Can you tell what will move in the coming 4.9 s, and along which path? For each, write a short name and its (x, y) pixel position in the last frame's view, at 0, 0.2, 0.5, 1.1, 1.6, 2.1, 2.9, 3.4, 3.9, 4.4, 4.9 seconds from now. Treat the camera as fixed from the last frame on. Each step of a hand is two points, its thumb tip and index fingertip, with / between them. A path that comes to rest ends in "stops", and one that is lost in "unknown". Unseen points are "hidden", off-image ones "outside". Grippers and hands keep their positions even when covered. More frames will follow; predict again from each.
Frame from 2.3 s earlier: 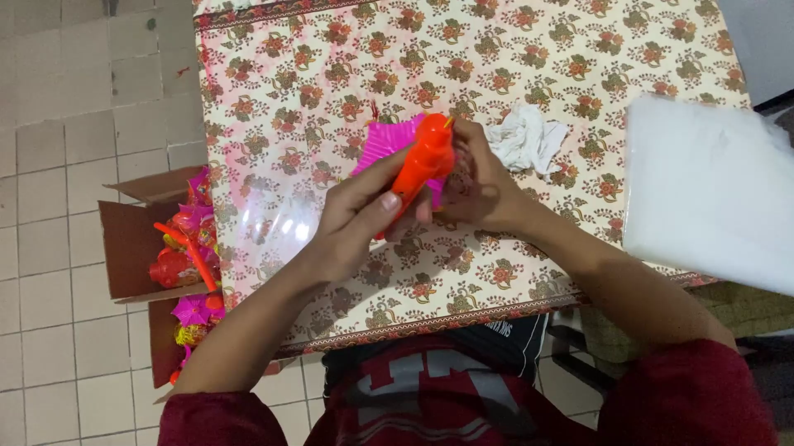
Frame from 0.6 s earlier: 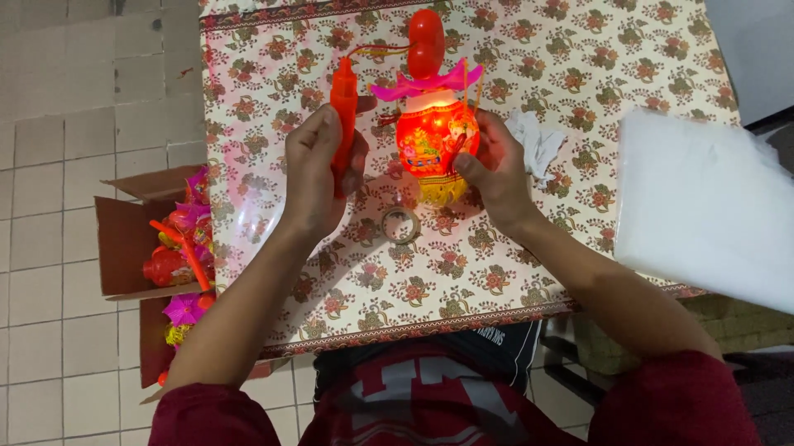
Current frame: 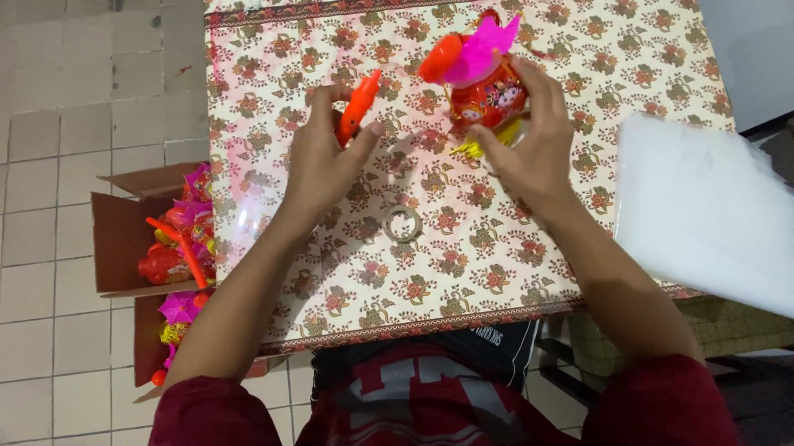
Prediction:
red toy lantern with pink roof: (484, 89) (493, 88) (499, 83) (492, 89) stops
orange plastic lantern handle: (355, 111) (358, 128) (379, 146) (425, 179) (420, 179) (416, 183) (424, 179) (423, 182) (418, 188) (401, 157) (419, 180)
blue and white battery: hidden hidden hidden hidden hidden hidden hidden hidden hidden (423, 151) (435, 174)
left hand: (379, 126)/(353, 102) (370, 136)/(362, 116) (386, 152)/(380, 132) (428, 190)/(423, 178) (427, 196)/(422, 168) (441, 206)/(429, 165) (427, 196)/(423, 173) (435, 196)/(428, 176) (432, 205)/(429, 180) (415, 166)/(414, 146) (412, 184)/(421, 170)
right hand: (471, 127)/(518, 60) (502, 122)/(508, 65) (505, 123)/(511, 62) (433, 191)/(437, 167) (434, 188)/(436, 160) (438, 190)/(438, 166) (439, 189)/(440, 167) (437, 193)/(439, 170) (437, 194)/(439, 170) (441, 176)/(442, 166) (434, 180)/(441, 171)

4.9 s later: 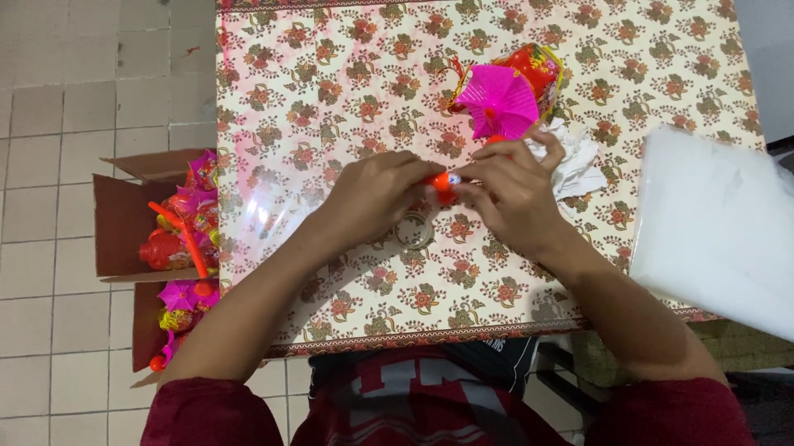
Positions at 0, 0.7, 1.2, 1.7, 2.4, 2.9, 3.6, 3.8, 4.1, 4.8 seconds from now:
orange plastic lantern handle: (437, 185) (407, 153) (395, 171) (372, 106) (384, 117) (399, 134) (423, 177) (427, 178) (432, 184) (436, 183)
blue and white battery: (454, 180) (411, 233) stops
blue and white battery: hidden hidden hidden (441, 207) (424, 235) (411, 236) stops
left hand: (429, 188)/(440, 174) (402, 150)/(415, 142) (428, 192)/(435, 191) (359, 109)/(373, 98) (367, 114)/(379, 121) (390, 129)/(393, 136) (414, 184)/(418, 169) (414, 184)/(427, 166) (430, 191)/(433, 169) (439, 180)/(422, 173)
right hand: (452, 185)/(459, 176) (425, 243)/(420, 217) (450, 201)/(451, 192) (449, 216)/(439, 201) (439, 236)/(429, 235) (429, 242)/(422, 229) (444, 186)/(454, 168) (446, 183)/(452, 170) (445, 191)/(452, 184) (459, 188)/(461, 173)

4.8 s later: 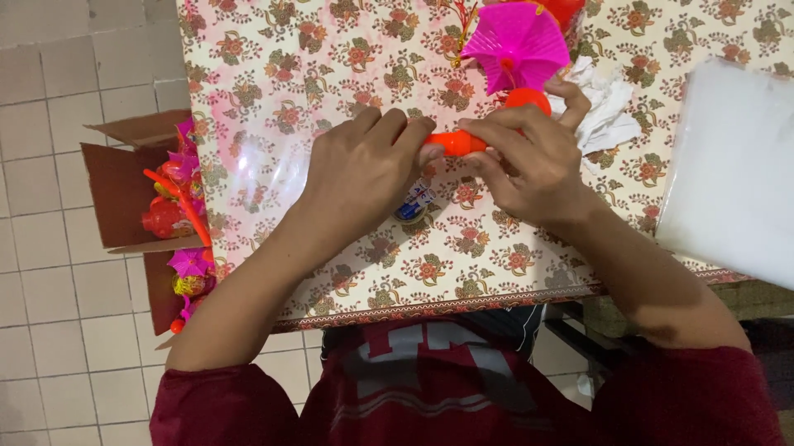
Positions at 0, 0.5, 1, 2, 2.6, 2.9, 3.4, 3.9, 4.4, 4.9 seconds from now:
red toy lantern with pink roof: (527, 30) (527, 30) (527, 30) (527, 30) (527, 30) (527, 30) (514, 34) (477, 67) (448, 90) (428, 74)
orange plastic lantern handle: (437, 145) (431, 142) (436, 132) (436, 134) (433, 140) (438, 141) (354, 65) (390, 95) (363, 83) (339, 62)
crumpled white cloth: (602, 108) (602, 108) (602, 108) (602, 108) (602, 108) (602, 108) (602, 108) (602, 108) (602, 108) (542, 95)
left hand: (439, 142)/(419, 133) (437, 144)/(401, 145) (409, 131)/(428, 110) (429, 138)/(434, 118) (430, 142)/(432, 125) (433, 133)/(435, 132) (349, 86)/(358, 44) (442, 139)/(416, 61) (437, 141)/(382, 42) (395, 105)/(365, 42)
right hand: (464, 149)/(466, 130) (466, 152)/(471, 130) (467, 149)/(478, 119) (467, 144)/(473, 120) (465, 149)/(469, 132) (473, 151)/(477, 135) (564, 72)/(591, 28) (476, 117)/(519, 30) (457, 149)/(497, 57) (539, 130)/(536, 86)

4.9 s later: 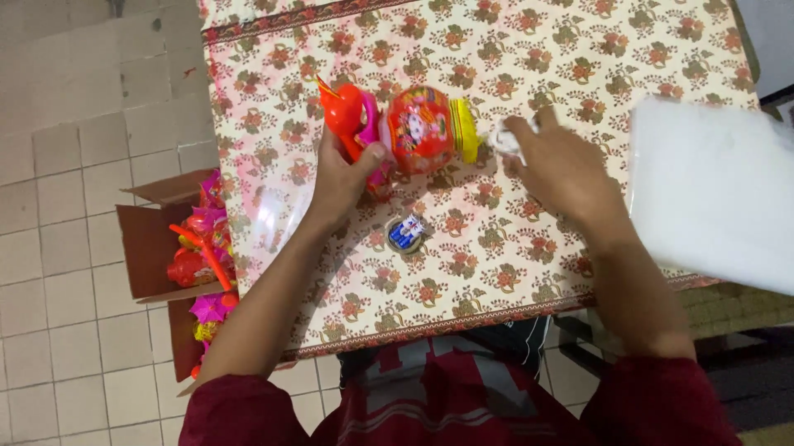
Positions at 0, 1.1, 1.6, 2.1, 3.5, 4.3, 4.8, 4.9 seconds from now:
red toy lantern with pink roof: (416, 129) (446, 185) (446, 174) (445, 169) (454, 158) (441, 184) (448, 176) (450, 169)
orange plastic lantern handle: (342, 128) (390, 158) (385, 143) (385, 141) (409, 195) (411, 204) (415, 213) (410, 206)
crumpled white cloth: (511, 138) (464, 152) (469, 136) (498, 141) (487, 128) (453, 154) (466, 143) (474, 131)
left hand: (388, 157)/(362, 110) (444, 211)/(400, 155) (438, 196)/(396, 148) (435, 196)/(396, 146) (442, 209)/(418, 183) (427, 194)/(416, 176) (431, 193)/(427, 178) (423, 185)/(419, 169)
right hand: (512, 166)/(506, 131) (475, 158)/(458, 137) (474, 144)/(461, 142) (492, 136)/(484, 136) (488, 147)/(495, 115) (449, 171)/(441, 130) (469, 142)/(458, 122) (475, 132)/(468, 117)

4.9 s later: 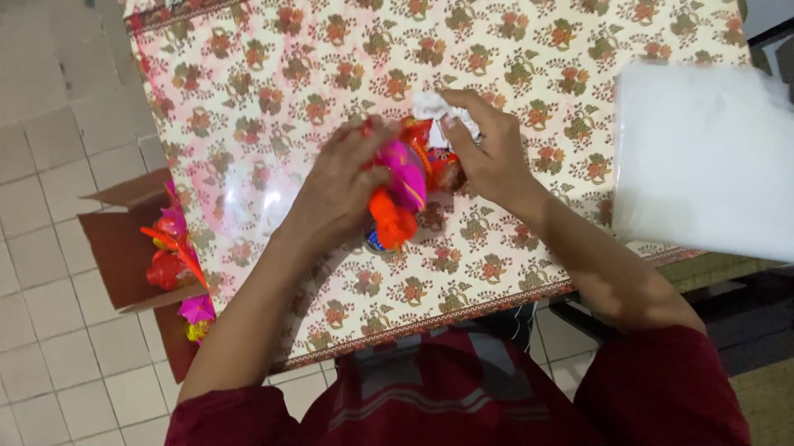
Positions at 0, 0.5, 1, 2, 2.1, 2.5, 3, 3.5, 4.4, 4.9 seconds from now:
red toy lantern with pink roof: (422, 161) (417, 153) (410, 176) (400, 160) (398, 154) (397, 179) (395, 177) (413, 180) (390, 143) (375, 142)
orange plastic lantern handle: (381, 208) (333, 148) (356, 167) (358, 181) (353, 176) (368, 205) (374, 213) (386, 225) (276, 139) (259, 114)
crumpled white cloth: (444, 118) (452, 120) (425, 147) (433, 138) (430, 129) (426, 145) (424, 124) (438, 123) (490, 138) (490, 138)
left hand: (394, 183)/(387, 167) (357, 164)/(346, 140) (381, 266)/(362, 157) (401, 199)/(366, 153) (407, 214)/(365, 146) (392, 187)/(377, 172) (407, 212)/(388, 184) (421, 226)/(406, 197) (355, 172)/(320, 135) (335, 153)/(323, 133)
right hand: (444, 121)/(436, 102) (453, 122)/(452, 103) (434, 159)/(421, 135) (425, 154)/(411, 107) (429, 139)/(421, 99) (413, 167)/(398, 132) (417, 152)/(418, 163) (440, 128)/(439, 156) (414, 188)/(418, 111) (414, 177)/(422, 114)

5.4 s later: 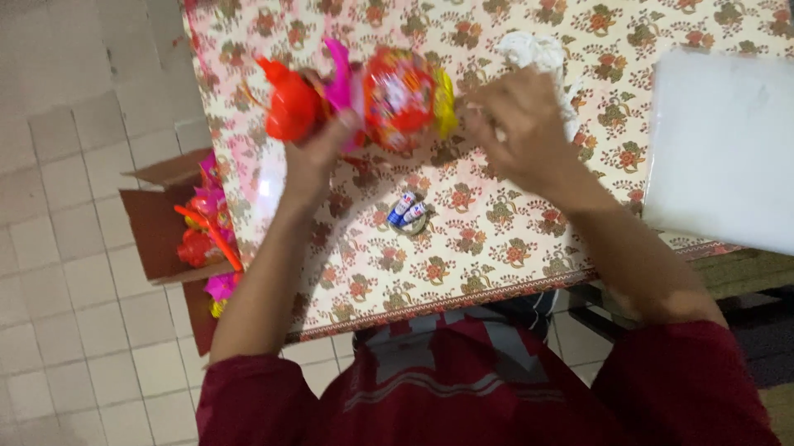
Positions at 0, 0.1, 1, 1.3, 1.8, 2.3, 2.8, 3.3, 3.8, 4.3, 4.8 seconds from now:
red toy lantern with pink roof: (393, 99) (404, 110) (402, 119) (349, 87) (439, 135) (480, 94) (417, 113) (422, 115) (437, 142) (424, 132) (404, 117)
orange plastic lantern handle: (278, 78) (292, 92) (291, 80) (229, 64) (344, 141) (332, 98) (328, 96) (352, 106) (384, 136) (368, 126) (355, 135)
crumpled white cloth: (536, 64) (536, 64) (536, 64) (536, 64) (536, 64) (536, 64) (536, 64) (500, 127) (491, 105) (460, 110) (461, 111)
left hand: (355, 112)/(347, 86) (387, 127)/(358, 89) (356, 126)/(345, 100) (292, 99)/(302, 72) (418, 183)/(382, 130) (358, 114)/(340, 95) (411, 165)/(371, 100) (414, 165)/(379, 102) (437, 190)/(403, 126) (420, 176)/(390, 125) (417, 153)/(374, 87)
right hand: (468, 114)/(467, 101) (462, 134)/(461, 145) (471, 125)/(478, 139) (458, 142)/(470, 158) (453, 199)/(465, 78) (479, 127)/(517, 61) (453, 171)/(455, 82) (491, 100)/(501, 114) (514, 72)/(532, 54) (480, 109)/(468, 91) (466, 124)/(454, 114)

